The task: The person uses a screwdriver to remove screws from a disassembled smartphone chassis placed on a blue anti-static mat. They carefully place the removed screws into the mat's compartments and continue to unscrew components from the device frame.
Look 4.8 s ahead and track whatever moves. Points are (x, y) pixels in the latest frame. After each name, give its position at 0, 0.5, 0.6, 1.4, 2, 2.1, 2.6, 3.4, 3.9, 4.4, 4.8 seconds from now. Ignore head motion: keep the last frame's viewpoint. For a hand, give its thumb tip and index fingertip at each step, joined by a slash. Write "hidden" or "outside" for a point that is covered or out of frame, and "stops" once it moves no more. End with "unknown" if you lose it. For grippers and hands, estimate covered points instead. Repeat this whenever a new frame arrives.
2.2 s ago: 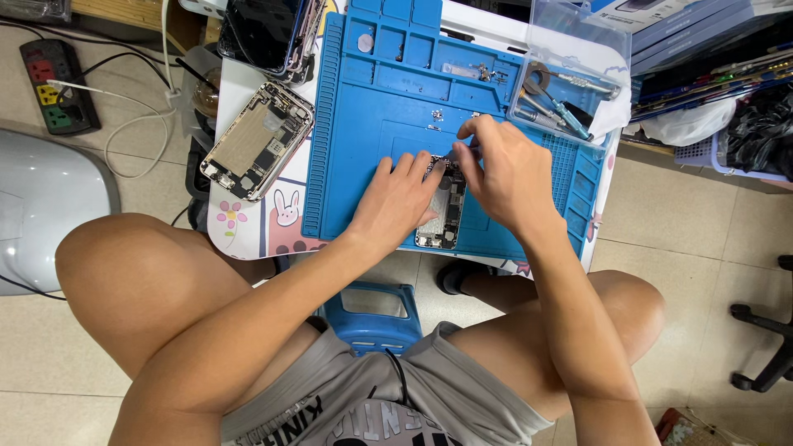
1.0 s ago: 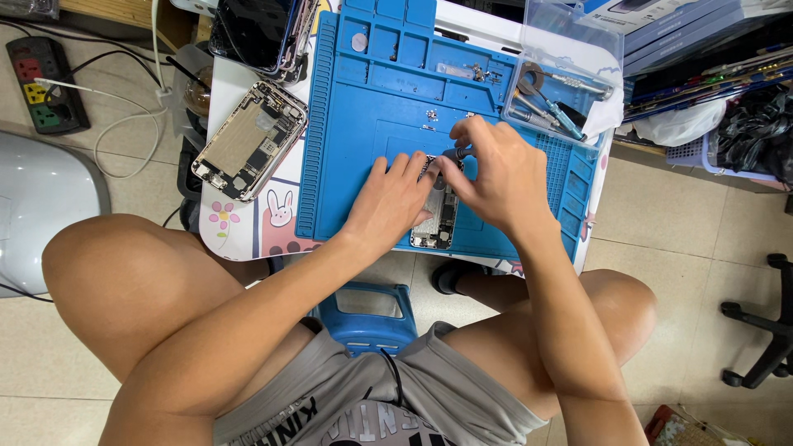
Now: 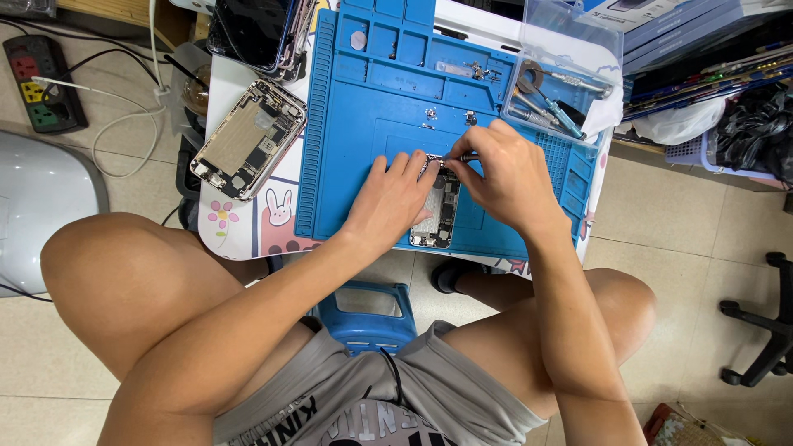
silver precision screwdriver: (463, 157) (496, 147) (502, 142) (571, 93) stops
blue precision screwdriver: (561, 115) (561, 115) (561, 115) (567, 115) (571, 115) (571, 114) (571, 119) (519, 136) (486, 154) (488, 153) (506, 134)
right hand: (458, 160)/(460, 158) (477, 143)/(488, 137) (486, 142)/(493, 131) (571, 103)/(574, 87) (567, 107)/(569, 95) (561, 114)/(564, 107) (566, 118)/(570, 117) (513, 130)/(517, 130) (483, 147)/(484, 153) (487, 146)/(487, 151) (512, 126)/(507, 133)

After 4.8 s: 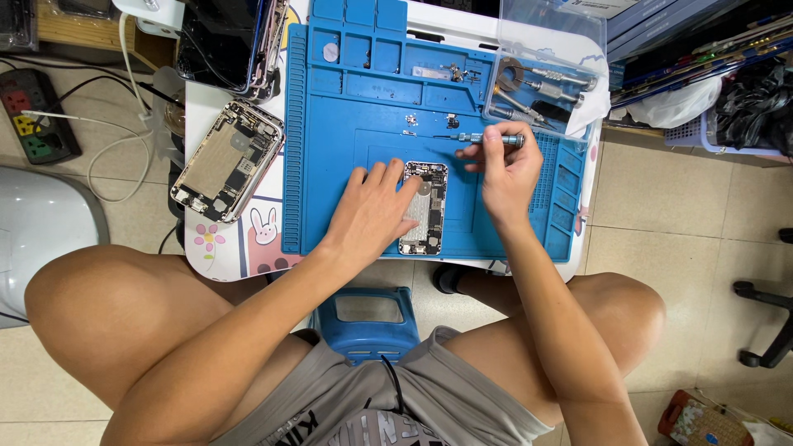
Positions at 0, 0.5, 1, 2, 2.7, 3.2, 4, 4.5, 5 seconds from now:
blue precision screwdriver: (483, 139) (481, 124) (473, 118) (466, 129) (483, 125) (471, 125) (468, 123) (468, 124) (477, 127)
left hand: (414, 223)/(414, 181) (422, 155)/(404, 124) (431, 154)/(417, 115) (432, 156)/(417, 112) (422, 132)/(422, 111) (421, 140)/(418, 116) (426, 144)/(418, 117) (431, 144)/(420, 117) (433, 145)/(420, 120)
right hand: (490, 129)/(486, 135) (470, 119)/(472, 113) (467, 109)/(464, 109) (455, 127)/(454, 121) (481, 116)/(474, 118) (468, 112)/(463, 121) (460, 111)/(458, 120) (461, 112)/(460, 119) (476, 114)/(470, 120)

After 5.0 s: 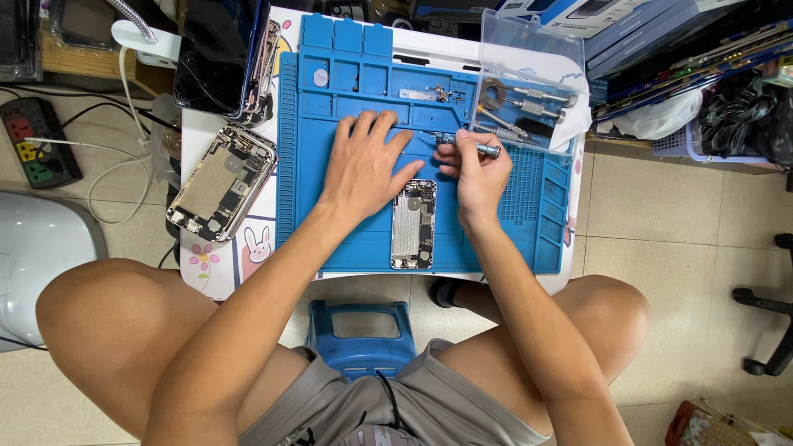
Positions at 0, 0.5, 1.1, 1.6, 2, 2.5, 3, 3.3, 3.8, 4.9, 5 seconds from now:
blue precision screwdriver: (462, 144) (464, 143) (465, 151) (442, 173) (439, 172) (454, 152) (449, 148) (448, 149) (449, 149) (456, 152) (456, 151)
left hand: (421, 162)/(408, 138) (423, 168)/(410, 137) (394, 168)/(388, 135) (376, 197)/(376, 173) (377, 197)/(380, 173) (387, 173)/(385, 147) (404, 161)/(393, 132) (408, 166)/(397, 132) (416, 170)/(407, 135) (419, 179)/(409, 135) (420, 181)/(411, 140)
right hand: (460, 132)/(455, 137) (463, 130)/(458, 135) (447, 146)/(455, 136) (425, 164)/(426, 168) (423, 164)/(424, 168) (441, 140)/(438, 144) (436, 135)/(433, 136) (433, 136)/(432, 136) (435, 137)/(434, 136) (443, 137)/(441, 139) (444, 137)/(442, 139)

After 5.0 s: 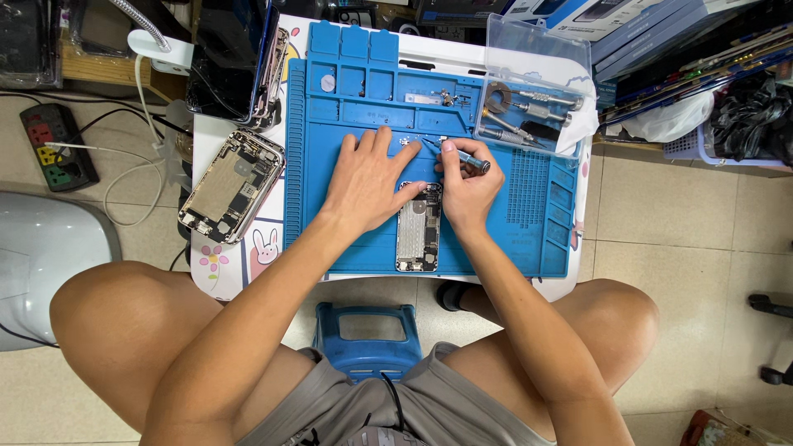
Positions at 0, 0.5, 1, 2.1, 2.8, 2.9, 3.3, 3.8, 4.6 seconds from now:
left hand: (425, 185)/(416, 144) (429, 176)/(416, 142) (426, 177)/(416, 141) (415, 172)/(404, 133) (418, 172)/(406, 135) (417, 173)/(407, 136) (419, 173)/(412, 136) (420, 172)/(414, 136) (413, 171)/(411, 132)
right hand: (448, 141)/(447, 143) (449, 141)/(448, 143) (448, 141)/(447, 143) (434, 145)/(436, 143) (432, 151)/(433, 148) (432, 152)/(434, 148) (431, 152)/(433, 150) (437, 151)/(438, 149) (450, 146)/(451, 146)

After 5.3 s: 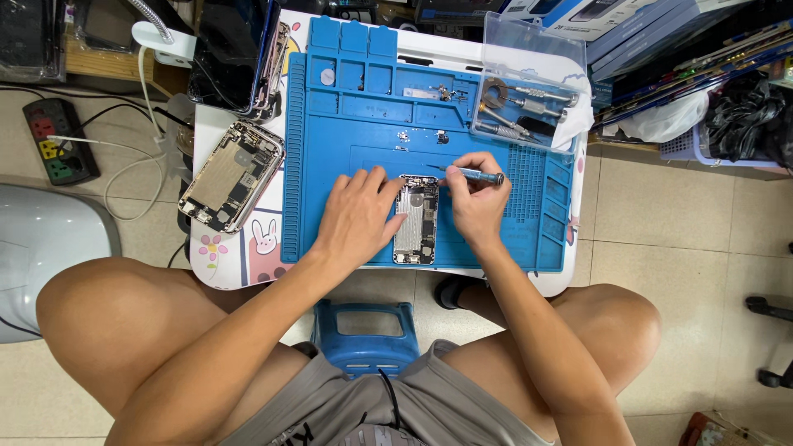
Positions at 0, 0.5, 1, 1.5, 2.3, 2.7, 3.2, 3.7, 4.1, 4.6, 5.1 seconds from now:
blue precision screwdriver: (470, 173) (463, 184) (474, 182) (488, 173) (501, 173) (446, 219) (438, 220) (490, 173) (483, 164) (459, 156) (454, 159)
open smartphone chassis: (416, 221) (416, 221) (412, 221) (356, 183) (370, 193) (372, 207) (370, 214) (399, 222) stops
left hand: (401, 217)/(400, 185) (398, 219)/(398, 174) (392, 210)/(391, 179) (354, 161)/(371, 147) (380, 181)/(394, 176) (373, 185)/(386, 148) (370, 194)/(382, 162) (392, 204)/(394, 175) (408, 197)/(406, 170) (422, 190)/(403, 163) (428, 170)/(415, 148)
right hand: (450, 167)/(454, 166) (445, 175)/(449, 183) (460, 170)/(460, 180) (472, 161)/(470, 169) (482, 160)/(479, 169) (426, 221)/(425, 232) (420, 228)/(420, 236) (481, 160)/(467, 167) (468, 157)/(465, 151) (444, 152)/(446, 140) (439, 153)/(439, 141)

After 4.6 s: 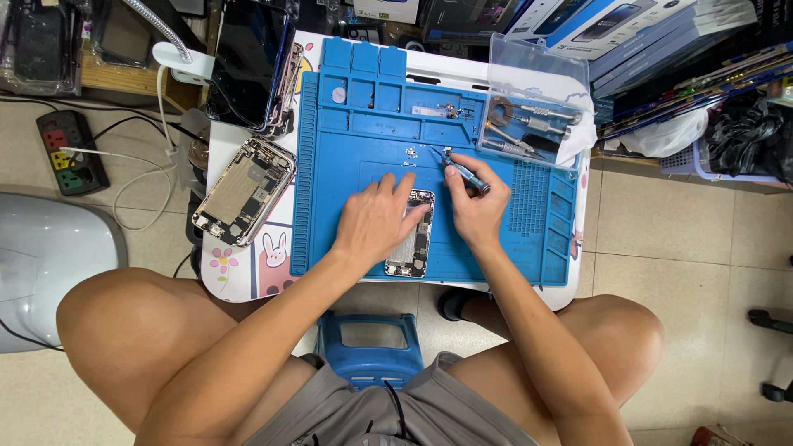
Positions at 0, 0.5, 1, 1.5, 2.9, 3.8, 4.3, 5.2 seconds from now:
left hand: (427, 206)/(409, 178) (434, 186)/(421, 164) (428, 186)/(427, 164) (427, 185)/(426, 152) (437, 188)/(427, 149) stops

